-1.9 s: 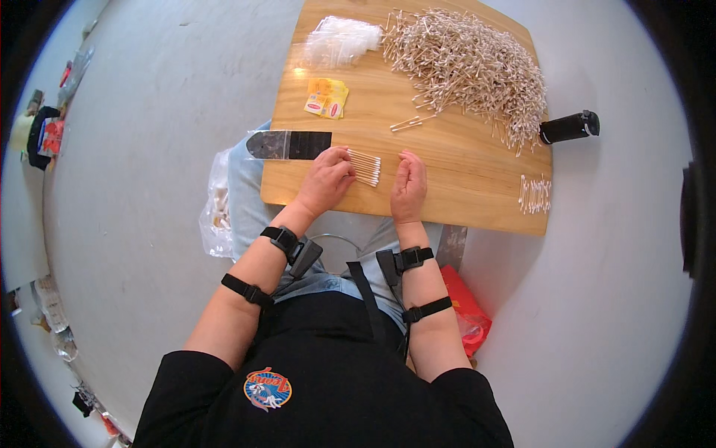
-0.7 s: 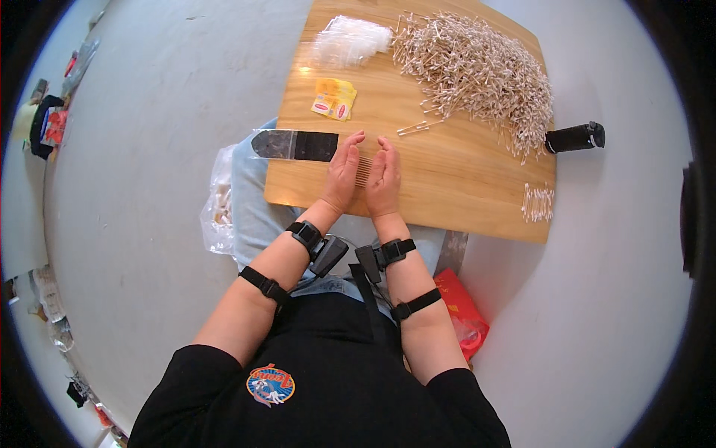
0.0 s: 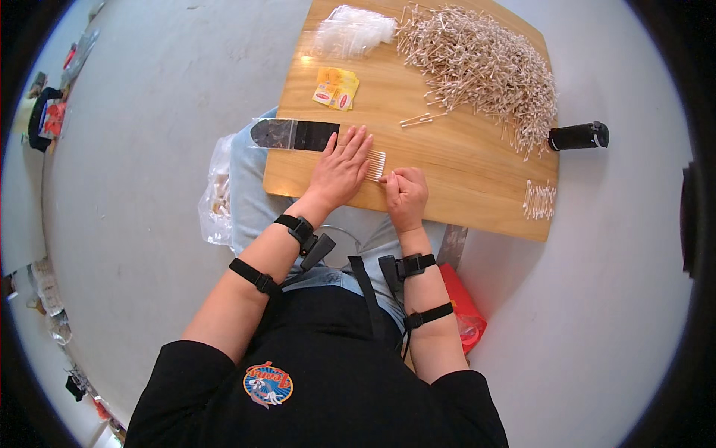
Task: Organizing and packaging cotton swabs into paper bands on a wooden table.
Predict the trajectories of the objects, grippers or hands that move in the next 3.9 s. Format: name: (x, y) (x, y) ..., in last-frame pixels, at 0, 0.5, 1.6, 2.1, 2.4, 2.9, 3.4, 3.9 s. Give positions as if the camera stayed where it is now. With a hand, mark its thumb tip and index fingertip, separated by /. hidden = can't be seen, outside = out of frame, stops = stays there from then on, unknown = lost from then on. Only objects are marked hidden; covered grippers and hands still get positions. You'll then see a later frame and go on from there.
row of cotton swabs: (370, 165) (371, 166) (371, 168) (371, 168) (374, 166) (372, 161) (339, 148) hidden
right hand: (392, 174)/(386, 181) (395, 171)/(388, 178) (393, 167)/(388, 169) (390, 168)/(390, 163) (373, 179)/(386, 150) (371, 178)/(382, 148) (347, 164)/(356, 132) unknown

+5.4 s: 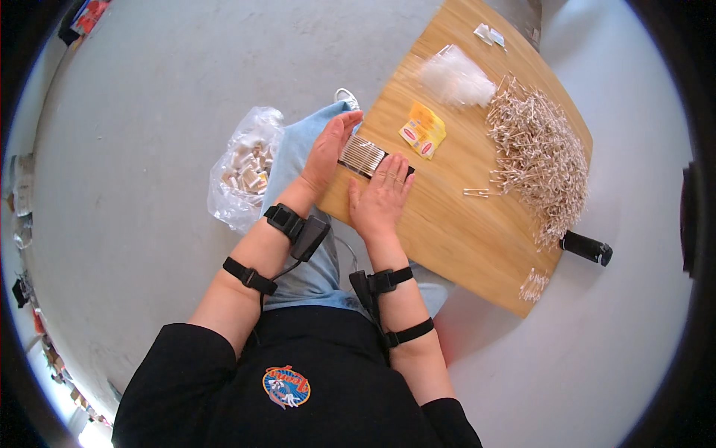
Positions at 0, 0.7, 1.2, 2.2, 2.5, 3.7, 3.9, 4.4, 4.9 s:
yellow paper label: hidden (414, 133) (414, 129) (421, 133) (419, 139) (365, 157) (362, 156) (369, 161) (362, 155)
left hand: (337, 118)/(359, 113) (370, 132)/(386, 124) (375, 139)/(392, 133) (330, 114)/(355, 112) (328, 117)/(355, 114) (342, 120)/(369, 119) (340, 119)/(367, 119) (355, 131)/(377, 129) (417, 208)/(430, 184)
right hand: (352, 180)/(392, 156) (420, 149)/(438, 141) (409, 133)/(425, 127) (424, 132)/(425, 124) (419, 141)/(424, 130) (374, 152)/(379, 149) (374, 150)/(380, 150) (386, 147)/(391, 145) (459, 198)/(476, 182)

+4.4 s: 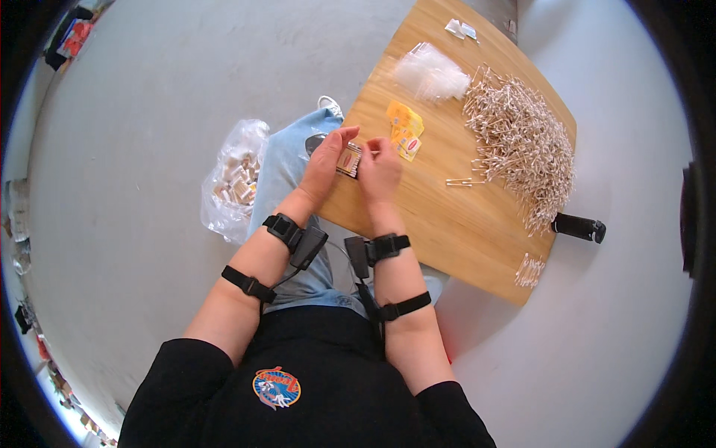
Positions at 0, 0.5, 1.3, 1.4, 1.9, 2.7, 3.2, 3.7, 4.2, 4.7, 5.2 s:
row of cotton swabs: hidden hidden (426, 200) (425, 201) (417, 210) stops
left hand: (334, 133)/(355, 130) (401, 203)/(411, 178) (416, 206)/(426, 193) (416, 206)/(426, 193) (414, 213)/(423, 209) (409, 188)/(415, 178) (406, 186)/(413, 176) (406, 182)/(408, 176) (405, 181)/(412, 172) (412, 182)/(413, 162) (413, 188)/(417, 185)
right hand: (365, 146)/(370, 144) (443, 190)/(458, 173) (441, 206)/(442, 203) (438, 206)/(438, 203) (462, 175)/(477, 163) (444, 199)/(447, 196) (438, 191)/(440, 190) (427, 204)/(426, 201) (422, 203)/(422, 199) (430, 170)/(436, 157) (442, 169)/(444, 163)

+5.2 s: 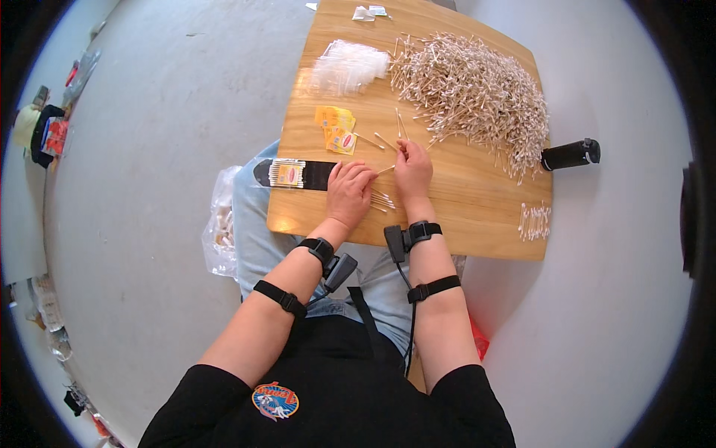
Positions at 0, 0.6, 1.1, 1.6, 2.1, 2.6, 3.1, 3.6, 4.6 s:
left hand: (371, 179)/(374, 174) (360, 177)/(364, 164) (377, 183)/(374, 179) (376, 182)/(373, 170) (379, 186)/(375, 183) (377, 182)/(373, 181) (373, 177)/(372, 169) (370, 179)/(372, 177) (358, 222)/(371, 182)
right hand: (399, 150)/(398, 145) (383, 152)/(386, 150) (401, 140)/(410, 132) (403, 173)/(406, 165) (417, 167)/(420, 161) (427, 150)/(432, 143) (403, 179)/(402, 177) (408, 182)/(406, 173) (420, 191)/(411, 175)

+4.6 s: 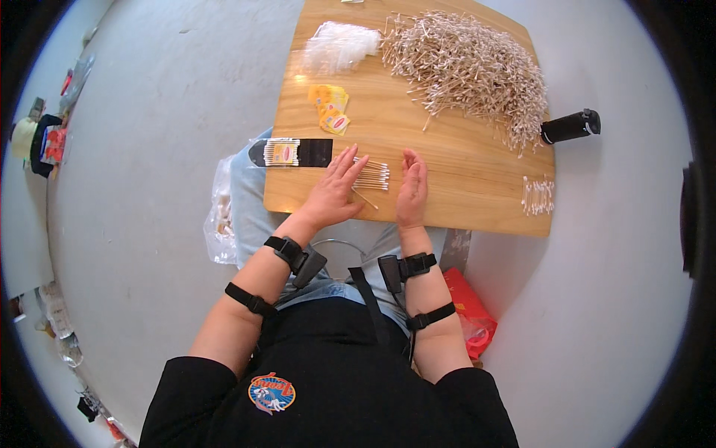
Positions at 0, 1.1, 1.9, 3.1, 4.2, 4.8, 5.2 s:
row of cotton swabs: (371, 175) (369, 176) (370, 176) (370, 178) (370, 180) (371, 173) (337, 165)
left hand: (356, 200)/(367, 157) (356, 159)/(359, 143) (369, 176)/(364, 149) (369, 177)/(364, 149) (368, 177)/(363, 149) (367, 172)/(364, 148) (249, 151)/(248, 138)
right hand: (418, 165)/(408, 149) (392, 159)/(386, 144) (395, 181)/(390, 190) (393, 179)/(389, 183) (382, 184)/(385, 165) (374, 189)/(380, 160) (347, 179)/(355, 149)

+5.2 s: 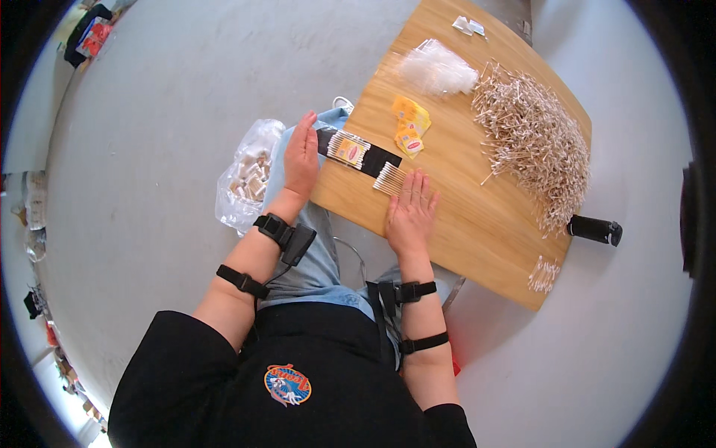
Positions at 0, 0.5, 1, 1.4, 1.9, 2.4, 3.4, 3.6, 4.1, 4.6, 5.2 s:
row of cotton swabs: (390, 180) (379, 166) (378, 165) (376, 164) (373, 163) (376, 164) (374, 163) (374, 163) (374, 163) (366, 159) (365, 158)
left hand: (314, 132)/(316, 117) (314, 128)/(319, 116) (320, 117)/(319, 115) (336, 120)/(331, 130) (335, 120)/(333, 131) (335, 120)/(332, 130) (335, 121)/(333, 129) (337, 121)/(332, 129) (344, 128)/(335, 131) (343, 129)/(336, 132) (336, 122)/(330, 128)
right hand: (393, 197)/(413, 173) (383, 183)/(400, 158) (381, 183)/(398, 155) unknown

